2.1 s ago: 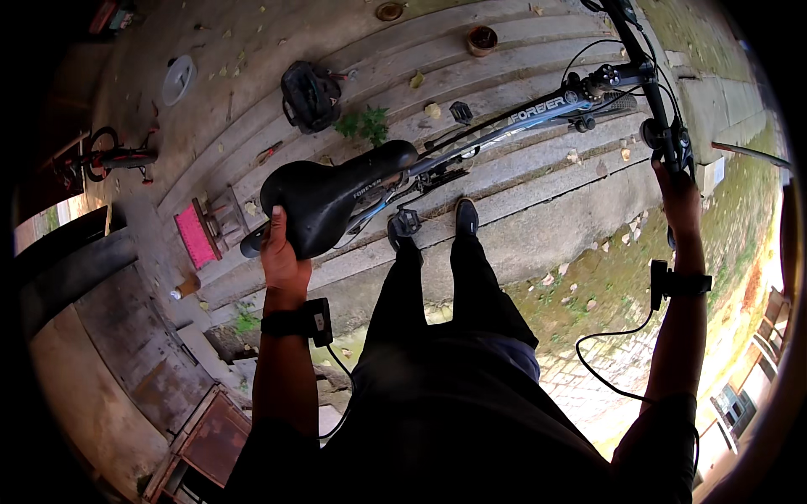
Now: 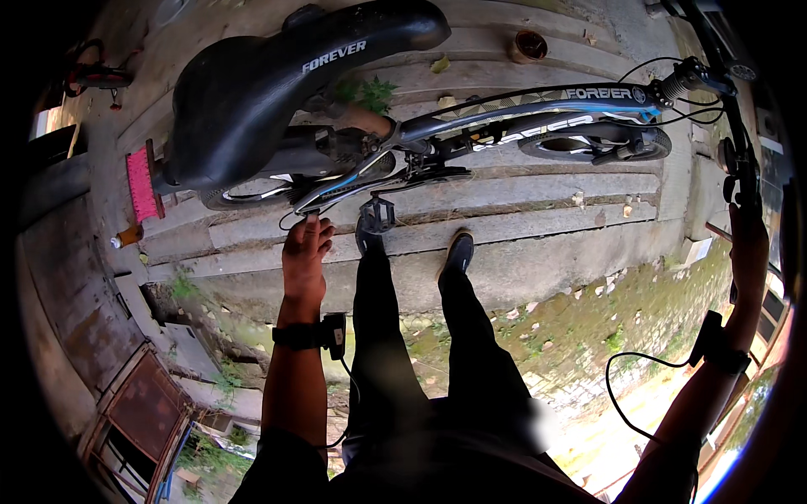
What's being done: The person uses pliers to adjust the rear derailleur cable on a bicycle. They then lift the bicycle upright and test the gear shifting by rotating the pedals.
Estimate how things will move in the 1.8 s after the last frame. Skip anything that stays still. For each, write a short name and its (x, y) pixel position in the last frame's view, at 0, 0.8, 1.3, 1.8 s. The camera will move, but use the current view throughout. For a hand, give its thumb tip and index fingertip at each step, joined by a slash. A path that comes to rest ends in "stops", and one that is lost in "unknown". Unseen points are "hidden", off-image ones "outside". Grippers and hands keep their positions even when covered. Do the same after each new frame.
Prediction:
black and blue Forever bicycle: (448, 130) (442, 136) (447, 116) (452, 108)
left hand: (310, 219)/(318, 218) (290, 108)/(260, 23) (292, 74)/outside (296, 52)/outside
right hand: (742, 225)/(737, 203) (738, 174)/(751, 164) unknown

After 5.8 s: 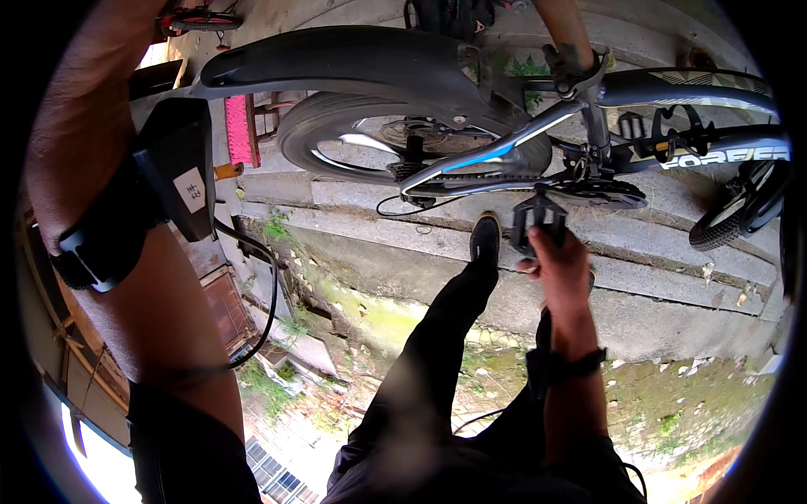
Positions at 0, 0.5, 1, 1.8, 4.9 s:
black and blue Forever bicycle: (612, 120) (643, 130) (705, 89) hidden (693, 102)
right hand: (546, 231)/(547, 238) (690, 251)/(690, 250) unknown

